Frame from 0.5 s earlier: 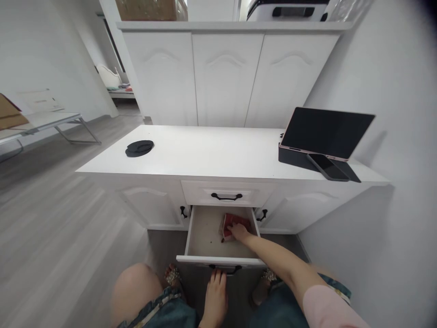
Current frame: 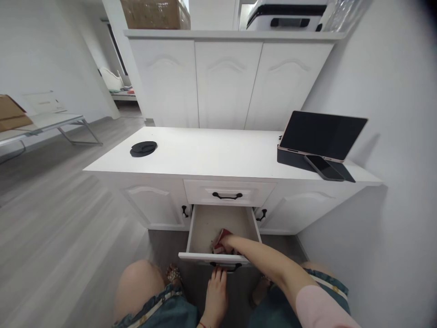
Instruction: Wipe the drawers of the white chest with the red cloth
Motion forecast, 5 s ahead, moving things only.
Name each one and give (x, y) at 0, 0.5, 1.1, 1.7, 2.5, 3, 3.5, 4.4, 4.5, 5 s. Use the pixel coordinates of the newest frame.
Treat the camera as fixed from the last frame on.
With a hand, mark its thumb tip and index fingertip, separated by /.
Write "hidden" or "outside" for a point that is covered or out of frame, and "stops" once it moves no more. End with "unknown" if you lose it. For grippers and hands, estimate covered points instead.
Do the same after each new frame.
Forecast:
red cloth: (221, 241) (203, 242) (209, 236) (288, 269) (214, 259) hidden hidden (255, 270) (258, 270) (254, 270)
left hand: (217, 292)/(225, 268) (217, 292)/(225, 269) (216, 295)/(226, 268) (214, 300)/(228, 270) (217, 314)/(223, 286) outside/(211, 325) (217, 303)/(225, 273) (217, 303)/(225, 272) (217, 302)/(225, 272) (216, 298)/(225, 269)
right hand: (224, 254)/(224, 251) (210, 255)/(205, 252) (218, 240)/(210, 233) (281, 278)/(289, 270) (214, 279)/(207, 265) unknown

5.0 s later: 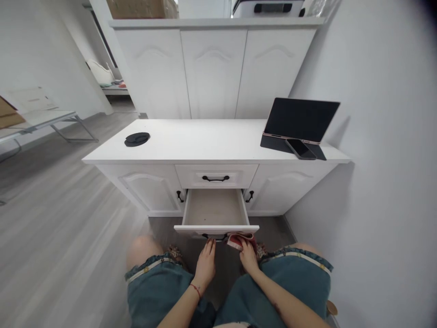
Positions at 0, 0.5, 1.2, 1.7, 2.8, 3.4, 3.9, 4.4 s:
red cloth: (241, 241) (235, 243) (233, 247) stops
white drawer with black handle: (216, 220) (215, 216) (215, 203) (214, 198) stops
left hand: (207, 263)/(215, 241) (207, 255)/(215, 235) (209, 228)/(214, 213) (210, 218)/(214, 204) (209, 214)/(215, 202) (204, 235)/(208, 228) (208, 227)/(214, 217) (206, 229)/(211, 219)
right hand: (244, 252)/(238, 237) (237, 253)/(233, 241) (236, 253)/(232, 241) (234, 253)/(230, 241) (232, 248)/(229, 237) stops

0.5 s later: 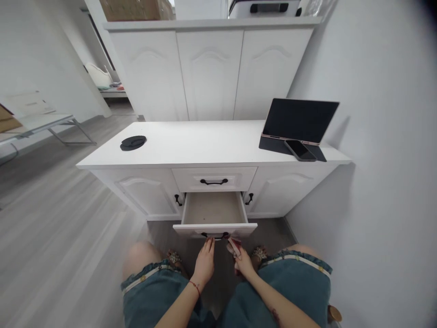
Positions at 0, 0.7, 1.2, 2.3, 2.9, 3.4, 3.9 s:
white drawer with black handle: (214, 220) (214, 207) (213, 202) stops
left hand: (206, 262)/(214, 240) (208, 233)/(213, 217) (209, 222)/(213, 208) (208, 218)/(214, 205) (203, 240)/(207, 233) (207, 232)/(213, 221) (205, 234)/(210, 223)
right hand: (237, 258)/(233, 246) (236, 258)/(232, 246) (234, 258)/(230, 246) (232, 254)/(229, 241) stops

